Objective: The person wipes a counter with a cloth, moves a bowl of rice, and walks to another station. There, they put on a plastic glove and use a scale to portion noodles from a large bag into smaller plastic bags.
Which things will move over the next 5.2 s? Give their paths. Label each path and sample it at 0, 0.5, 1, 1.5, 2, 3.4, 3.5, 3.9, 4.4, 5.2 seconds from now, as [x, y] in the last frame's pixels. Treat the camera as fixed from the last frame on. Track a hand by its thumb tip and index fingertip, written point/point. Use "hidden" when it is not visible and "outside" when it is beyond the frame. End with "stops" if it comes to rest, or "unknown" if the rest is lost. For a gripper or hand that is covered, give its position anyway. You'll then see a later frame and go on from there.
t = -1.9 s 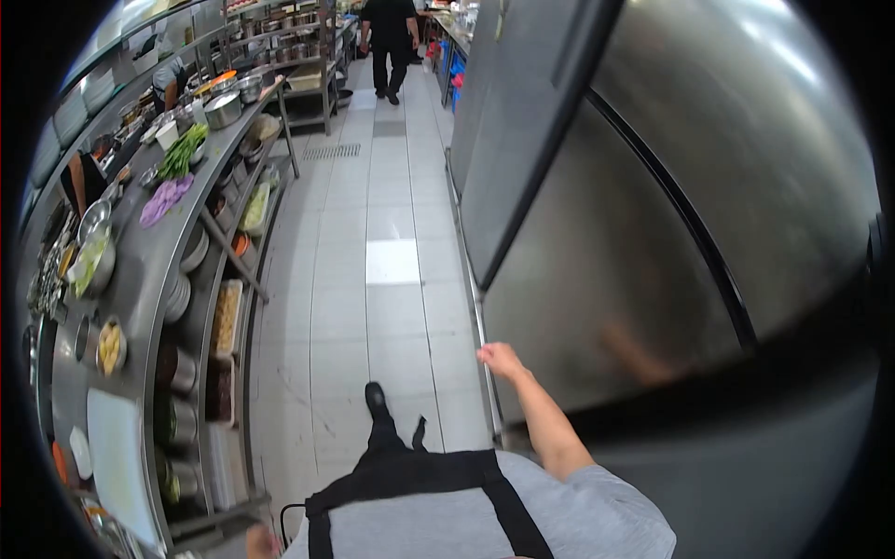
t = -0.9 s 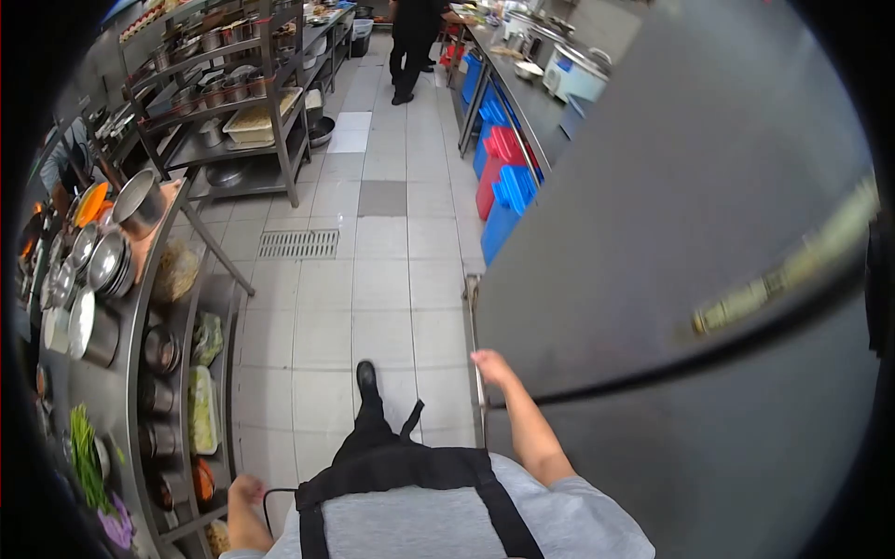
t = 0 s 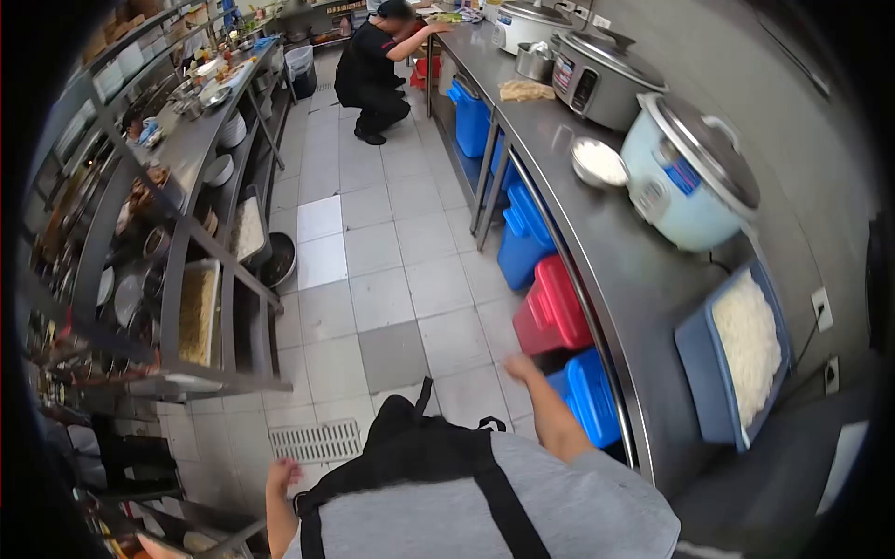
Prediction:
clear plastic glove tub: hidden [495, 26] [495, 26] [487, 24] [479, 22] [476, 14] [476, 8] [476, 8] [476, 8] [469, 20]
yellow round lid: hidden [501, 20] [501, 20] [501, 20] [485, 14] [484, 7] [484, 7] [484, 7] [493, 23] outside
clear plastic glove: hidden hidden hidden hidden hidden hidden [490, 34] [498, 43] [502, 10] [453, 30]
left hand: [293, 462]/[294, 463] [269, 279]/[270, 280] [359, 104]/[359, 106] [417, 46]/[420, 45] [437, 28]/[442, 19] [468, 45]/[486, 28] [471, 39]/[488, 25] [507, 40]/[510, 42] outside [474, 21]/[478, 33]
right hand: [500, 363]/[504, 365] [507, 95]/[508, 94] [486, 52]/[496, 51] [480, 14]/[495, 13] [478, 21]/[491, 17] [490, 40]/[491, 40] [495, 33]/[496, 33] [506, 40]/[514, 41] [488, 59]/[511, 56] [472, 34]/[487, 27]

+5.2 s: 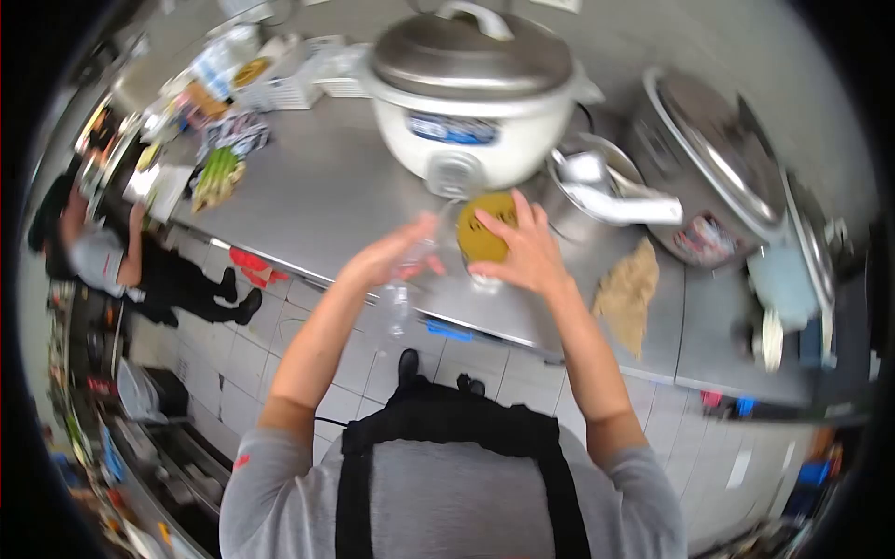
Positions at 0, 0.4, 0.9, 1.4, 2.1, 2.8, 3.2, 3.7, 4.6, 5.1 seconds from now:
clear plastic glove tub: [485, 277] [324, 235] [361, 125] hidden hidden hidden hidden hidden hidden hidden
yellow round lid: [489, 228] [285, 182] [347, 100] hidden hidden hidden hidden hidden hidden hidden
tan cloth: [628, 293] [628, 293] [628, 293] [637, 311] hidden hidden hidden hidden hidden hidden
clear plastic glove: [400, 296] [293, 243] [324, 167] [524, 268] [799, 462] [785, 521] [801, 501] hidden hidden hidden
left hand: [435, 227]/[441, 231] [314, 202]/[329, 196] [331, 107]/[339, 109] [371, 107]/[371, 96] [801, 461]/[804, 458] [785, 527]/[786, 524] [800, 508]/[801, 505] unknown
right hand: [478, 275]/[484, 216] [374, 249]/[376, 221] [561, 297]/[565, 294] [591, 314]/[609, 303] [681, 549]/[679, 550] outside [800, 510]/[803, 505] unknown

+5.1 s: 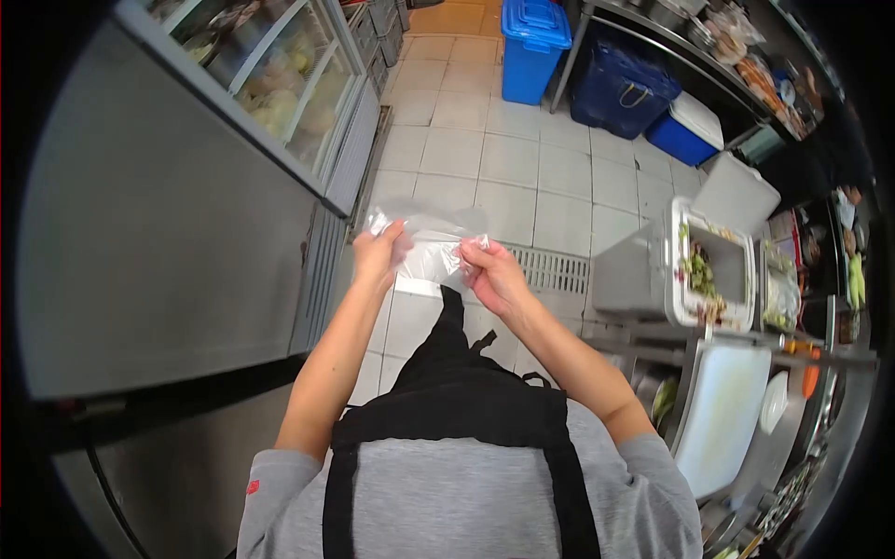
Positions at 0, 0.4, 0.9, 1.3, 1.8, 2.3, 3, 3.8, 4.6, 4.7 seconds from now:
clear plastic glove: [429, 249] [471, 50] outside outside outside outside outside outside stops
left hand: [403, 221]/[399, 222] [417, 45]/[400, 34] outside outside outside outside outside stops
right hand: [467, 243]/[462, 241] [492, 44]/[491, 46] outside outside outside outside outside outside outside outside

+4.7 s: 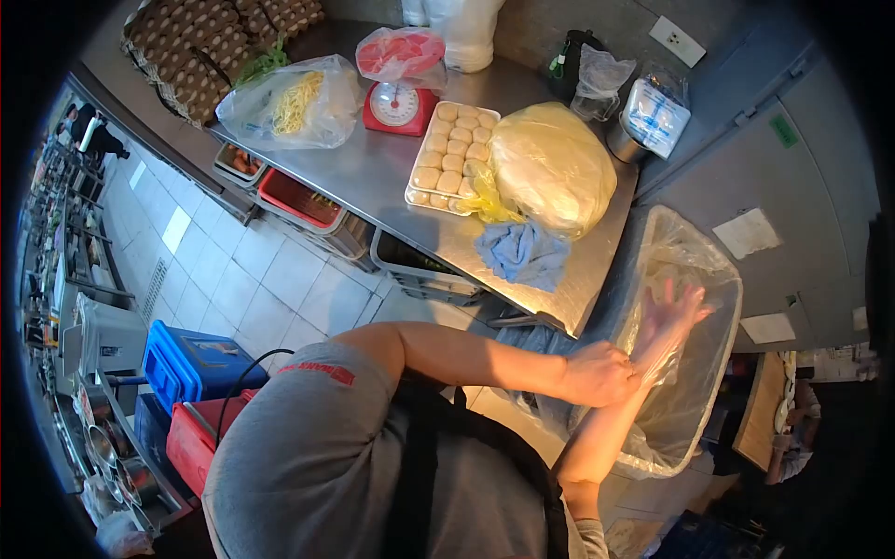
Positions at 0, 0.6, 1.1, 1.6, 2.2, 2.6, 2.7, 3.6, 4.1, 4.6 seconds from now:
clear plastic glove: [666, 328] [677, 387] [443, 322] [381, 265] [370, 332] [332, 298] [333, 293] [331, 269] hidden hidden
left hand: [619, 394]/[619, 383] [529, 270]/[533, 263] [283, 103]/[289, 79] [365, 39]/[377, 49] outside outside outside outside unknown
right hand: [694, 293]/[711, 300] [675, 357]/[674, 346] [434, 298]/[481, 272] [382, 256]/[408, 220] [381, 311]/[411, 294] [337, 279]/[368, 270] [341, 272]/[370, 262] [338, 254]/[352, 242] unknown

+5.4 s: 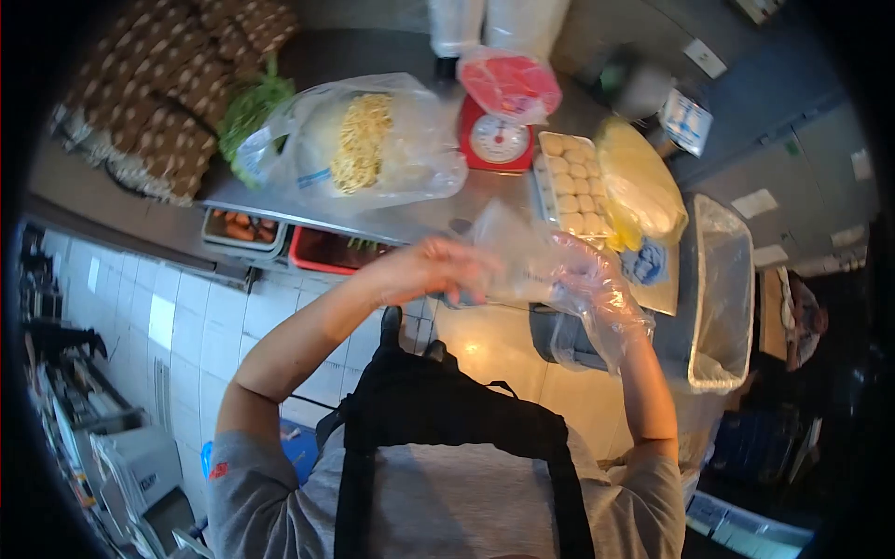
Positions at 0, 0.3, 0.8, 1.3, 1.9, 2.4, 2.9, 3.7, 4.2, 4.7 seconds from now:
clear plastic glove: [594, 291] [507, 271] [382, 202] [501, 96] [558, 64] [553, 135] [576, 129] [435, 80] [429, 138] [431, 96]
large plastic bag of noodles: [361, 144] [361, 144] [361, 144] [361, 144] [361, 144] [361, 144] [361, 144] [360, 132] [384, 149] [350, 130]
small clear plastic bag: [510, 254] [346, 239] [177, 185] [154, 189] [171, 180] [154, 238] [170, 320] [197, 132] [227, 113] [195, 116]
handful of yellow noodles: hidden hidden hidden hidden hidden hidden hidden [381, 100] [380, 132] [372, 94]
left hand: [469, 269]/[485, 269] [330, 275]/[329, 271] [166, 222]/[154, 195] [154, 221]/[136, 208] [178, 219]/[153, 198] [160, 272]/[139, 256] [195, 338]/[167, 336] [230, 168]/[183, 137] [250, 155]/[211, 122] [216, 163]/[176, 122]
right hand: [558, 281]/[556, 242] [435, 266]/[428, 207] [328, 179]/[323, 175] [466, 84]/[482, 62] [502, 73]/[513, 69] [527, 127]/[530, 124] [536, 126]/[535, 123] [369, 65]/[369, 65] [380, 124]/[386, 111] [376, 67]/[382, 60]

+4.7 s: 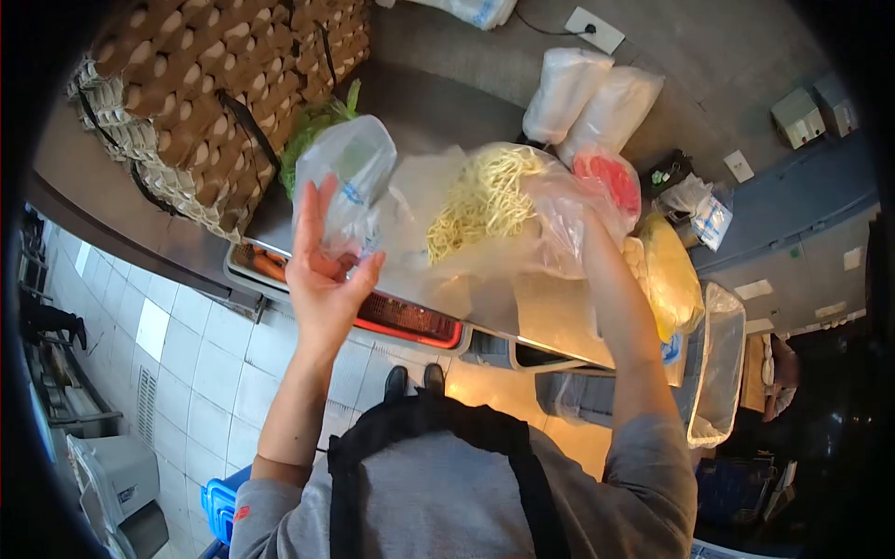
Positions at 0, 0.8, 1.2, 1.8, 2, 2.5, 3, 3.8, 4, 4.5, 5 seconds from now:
clear plastic glove: [571, 217] [572, 236] [620, 209] [716, 173] [651, 192] [727, 208] [730, 277] [708, 208] [715, 179] [704, 201] [488, 249]
large plastic bag of noodles: [475, 221] [505, 215] [488, 225] [468, 219] stops
small clear plastic bag: [345, 179] [403, 188] [387, 197] [306, 224] [298, 289] [369, 429] [444, 475] [271, 408] [257, 366] [253, 335] [269, 269]
handful of yellow noodles: [503, 189] [519, 188] [588, 157] [693, 128] [618, 175] [612, 185] stops
left hand: [377, 256]/[311, 175] [465, 215]/[466, 187] [425, 221]/[427, 204] [352, 251]/[362, 208] [282, 319]/[276, 275] [338, 439]/[348, 424] [408, 491]/[425, 481] [236, 430]/[246, 416] [217, 381]/[227, 369] [212, 362]/[226, 344] [219, 319]/[220, 269]
right hand: [524, 168]/[520, 156] [540, 187]/[528, 178] [610, 153]/[605, 135] [714, 114]/[706, 99] [625, 159]/[624, 158] [687, 191]/[689, 175] [723, 244]/[726, 238] [680, 195]/[671, 195] [702, 135]/[692, 133] [615, 144]/[610, 143] [486, 234]/[487, 235]

